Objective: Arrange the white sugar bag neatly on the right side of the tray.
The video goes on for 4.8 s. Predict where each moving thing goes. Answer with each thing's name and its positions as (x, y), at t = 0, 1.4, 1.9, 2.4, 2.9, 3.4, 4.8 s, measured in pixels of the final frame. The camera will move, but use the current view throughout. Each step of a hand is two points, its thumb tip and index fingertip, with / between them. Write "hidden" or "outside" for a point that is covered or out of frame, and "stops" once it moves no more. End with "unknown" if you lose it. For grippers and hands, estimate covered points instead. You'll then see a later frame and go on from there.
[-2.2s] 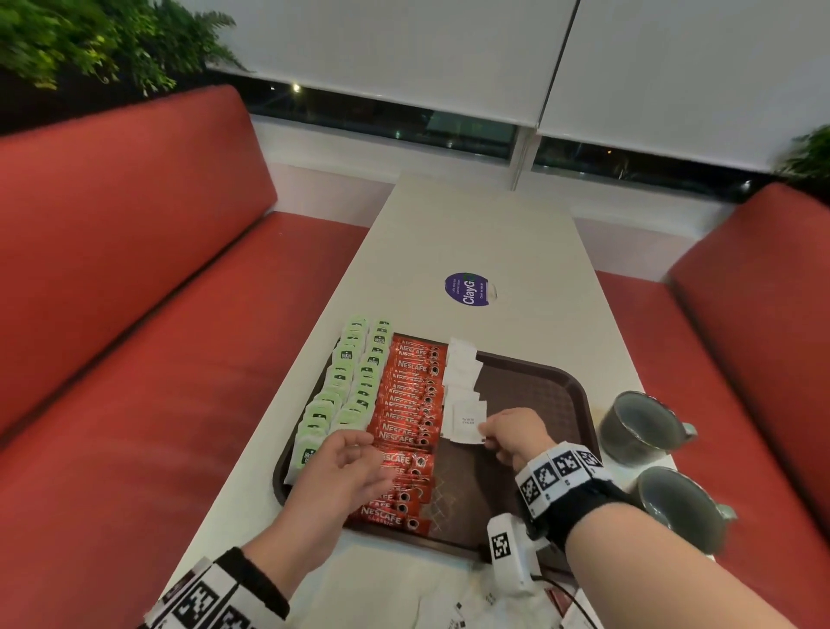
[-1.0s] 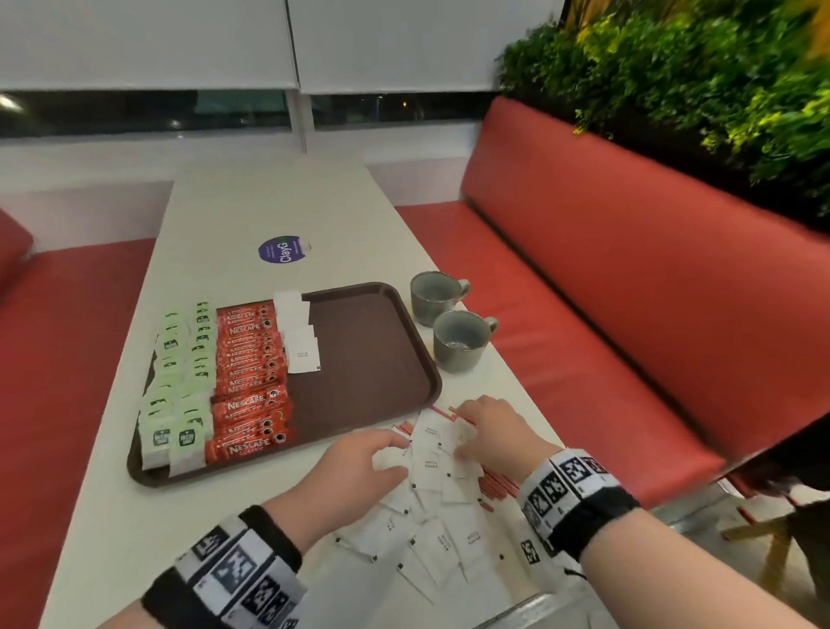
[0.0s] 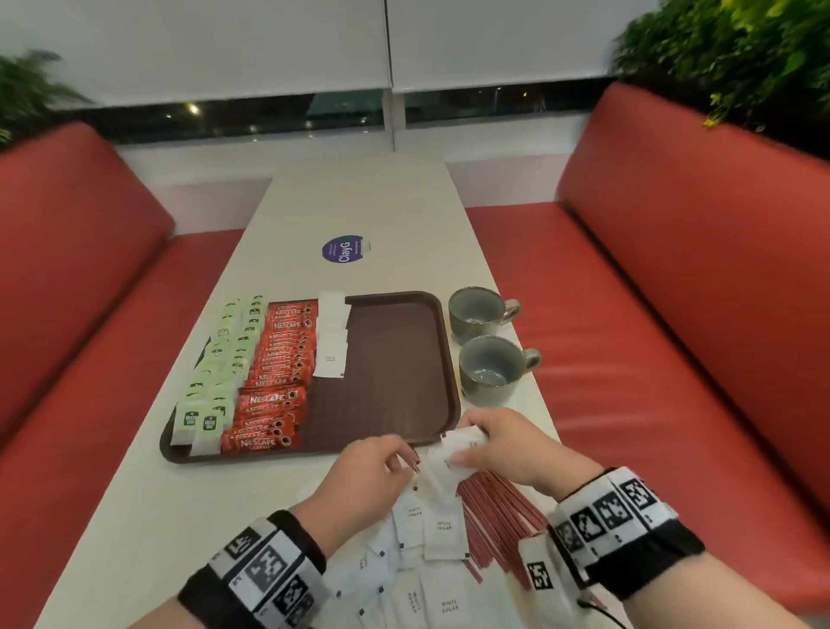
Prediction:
white sugar packet: (455, 453) (324, 368) (318, 372) (272, 366) hidden hidden hidden
white sugar packet: hidden (218, 444) (219, 440) (238, 407) (324, 380) stops
left hand: (409, 460)/(421, 458) (210, 444)/(218, 424) (210, 441)/(219, 425) (238, 409)/(239, 392) (188, 441)/(189, 434) (210, 468)/(213, 460) (311, 467)/(316, 443)
right hand: (447, 461)/(454, 449) (343, 367)/(342, 365) (336, 355)/(341, 360) (246, 414)/(247, 421) (331, 376)/(335, 384) (345, 397)/(349, 400) (367, 509)/(370, 475)

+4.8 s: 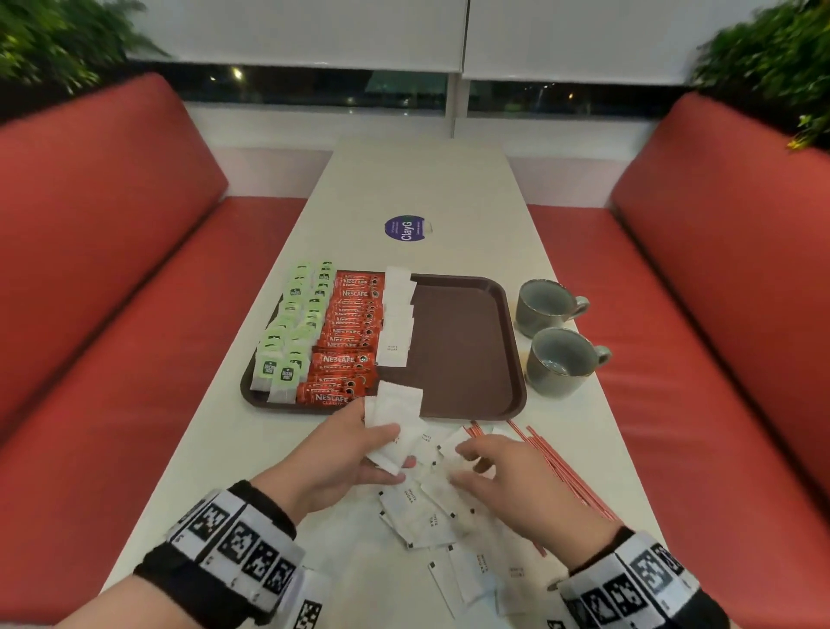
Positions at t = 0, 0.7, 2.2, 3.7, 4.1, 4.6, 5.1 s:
white sugar packet: (396, 421) (351, 372) (322, 381) (385, 361) (390, 372) hidden hidden
white sugar packet: (456, 449) (392, 383) (338, 375) (387, 359) (392, 375) stops
left hand: (402, 424)/(404, 404) (354, 366)/(370, 360) (314, 359)/(334, 357) (315, 382)/(316, 376) (279, 412)/(283, 408) (312, 448)/(318, 443) (486, 474)/(462, 439)
right hand: (451, 470)/(449, 441) (400, 383)/(406, 387) (343, 370)/(351, 379) (394, 362)/(394, 370) (401, 372)/(406, 381) (486, 411)/(484, 411) (554, 562)/(547, 549)

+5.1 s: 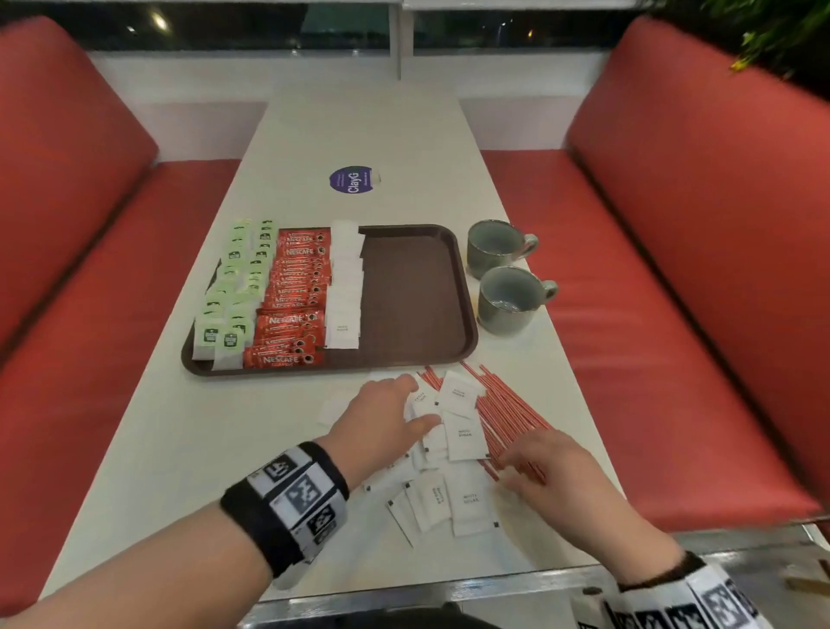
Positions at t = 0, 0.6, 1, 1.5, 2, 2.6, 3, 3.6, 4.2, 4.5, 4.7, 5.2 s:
white sugar packet: hidden (396, 389) (334, 384) (316, 385) (321, 351) (342, 337) (338, 335) hidden hidden hidden hidden hidden
white sugar packet: hidden hidden (342, 430) (320, 434) (301, 403) (256, 391) (271, 373) (336, 320) (336, 344) stops
left hand: (436, 414)/(414, 383) (410, 403)/(396, 377) (346, 387)/(348, 366) (330, 389)/(333, 375) (318, 399)/(319, 352) (258, 381)/(250, 332) (278, 363)/(264, 330) (284, 314)/(271, 296) (271, 357)/(269, 345) (383, 400)/(378, 380) (419, 397)/(398, 369) (404, 373)/(405, 368)
right hand: (503, 485)/(496, 474) (502, 544)/(489, 524) (476, 475)/(464, 462) (334, 380)/(337, 352) (327, 354)/(332, 352) (352, 334)/(354, 337) (350, 331)/(350, 332) (344, 325)/(350, 330) (388, 312)/(394, 319) (459, 409)/(459, 402) (470, 455)/(466, 444) (519, 469)/(518, 465)

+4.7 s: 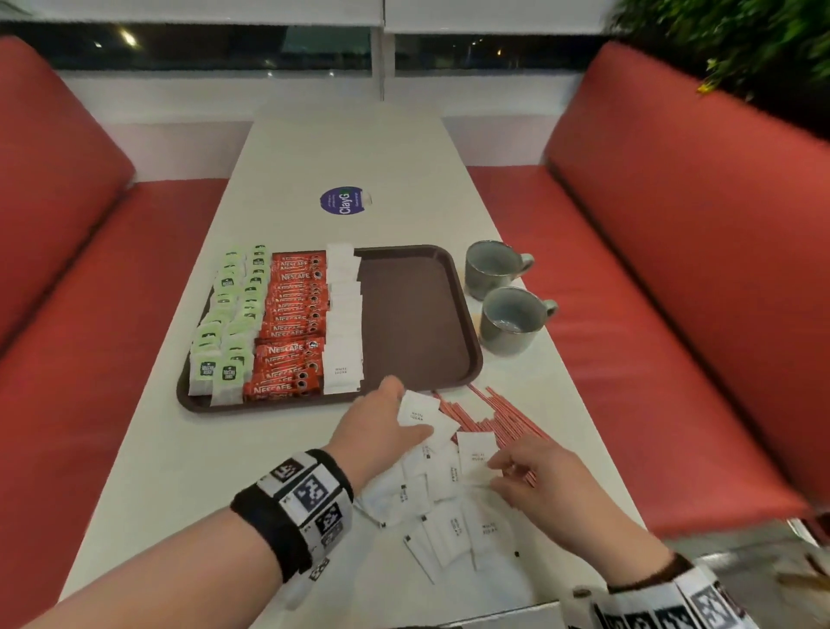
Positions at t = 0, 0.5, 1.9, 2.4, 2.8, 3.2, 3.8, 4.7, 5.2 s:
white sugar packet: (418, 412) (412, 400) (318, 383) (344, 321) (366, 254) (376, 257) (368, 255) stops
white sugar packet: (477, 457) (477, 457) (373, 376) (344, 319) (364, 254) (375, 258) hidden hidden hidden
left hand: (431, 425)/(407, 397) (414, 400)/(415, 395) (302, 378)/(320, 363) (335, 312)/(345, 298) (324, 284)/(320, 272) (281, 350)/(281, 344) (237, 365)/(241, 355) (389, 474)/(388, 416) (366, 452)/(386, 415)
right hand: (489, 484)/(484, 473) (538, 495)/(539, 493) (384, 371)/(383, 373) (350, 311)/(352, 303) (378, 253)/(376, 255) (388, 248)/(389, 255) (381, 245)/(375, 243) (436, 498)/(428, 449) (435, 455)/(416, 430)

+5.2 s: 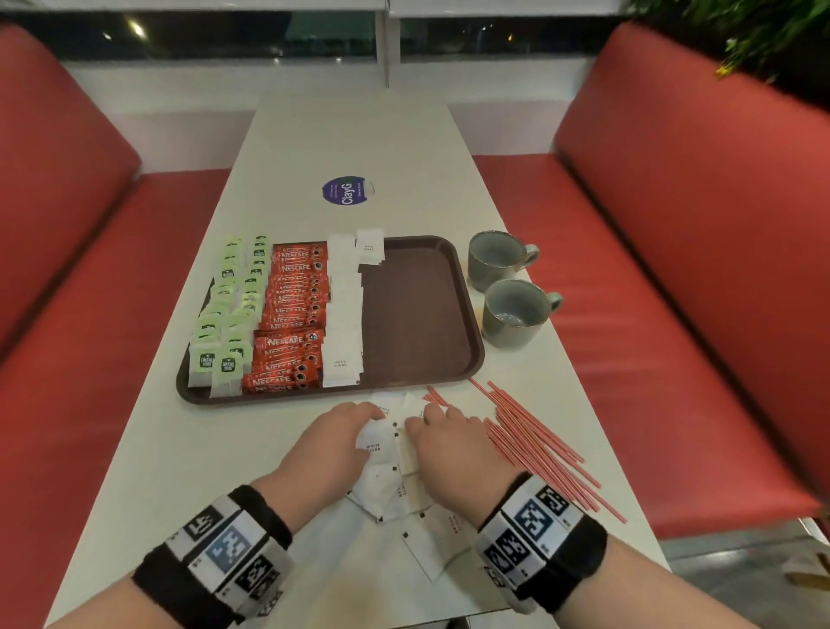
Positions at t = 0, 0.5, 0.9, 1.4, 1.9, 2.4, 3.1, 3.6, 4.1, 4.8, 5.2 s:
white sugar packet: (375, 440) (336, 427) (319, 412) (313, 411) (336, 393) (254, 399) (272, 334) (288, 313) (333, 255) (371, 267) (371, 267)
white sugar packet: (415, 412) (408, 416) (410, 411) (428, 407) (388, 392) (375, 363) (377, 257) (370, 258) hidden hidden hidden
left hand: (364, 445)/(385, 408) (339, 407)/(343, 410) (327, 402)/(341, 395) (337, 394)/(344, 377) (376, 419)/(366, 366) (264, 388)/(277, 363) (268, 332)/(273, 313) (286, 316)/(293, 295) (288, 301)/(284, 278) (202, 363)/(204, 352) (254, 368)/(262, 359)
right hand: (433, 450)/(414, 424) (423, 447)/(416, 446) (419, 449)/(412, 441) (445, 410)/(419, 404) (447, 381)/(418, 362) (376, 375)/(386, 375) (389, 257)/(384, 255) (381, 244)/(378, 249) (345, 267)/(344, 268) (386, 266)/(384, 271) (406, 297)/(400, 296)

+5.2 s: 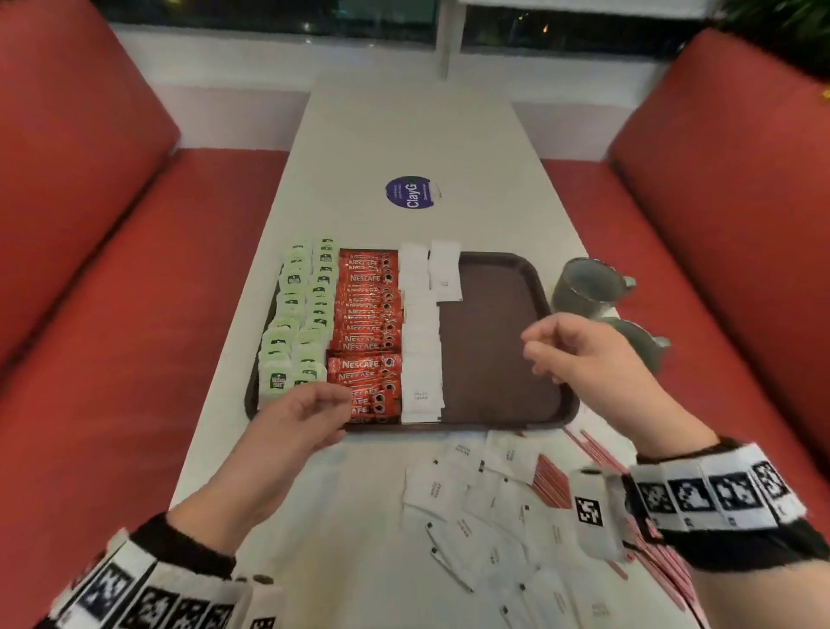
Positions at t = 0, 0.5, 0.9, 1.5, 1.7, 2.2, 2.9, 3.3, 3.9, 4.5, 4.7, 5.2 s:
white sugar packet: (511, 455) (511, 455) (510, 459) (555, 515) (539, 499) (491, 476) (531, 492) (444, 430) (366, 380) (390, 338) (411, 321) (473, 296)
white sugar packet: hidden hidden hidden hidden hidden (560, 537) (566, 505) (479, 410) (461, 287) (447, 285) (447, 285) hidden
left hand: (348, 406)/(354, 395) (496, 494)/(504, 460) (488, 501)/(484, 460) (561, 526)/(559, 495) (546, 512)/(541, 500) (503, 479)/(500, 467) (557, 493)/(562, 463) (471, 424)/(478, 391) (362, 359)/(374, 355) (391, 331)/(398, 322) (410, 312)/(416, 299) (413, 331)/(412, 320)
right hand: (524, 340)/(520, 339) (554, 461)/(553, 445) (538, 452)/(536, 451) (574, 521)/(589, 523) (568, 512)/(575, 508) (560, 524)/(573, 519) (548, 487)/(559, 469) (480, 424)/(499, 435) (473, 282)/(473, 282) (440, 270)/(439, 279) (420, 315)/(424, 324) (482, 302)/(482, 307)

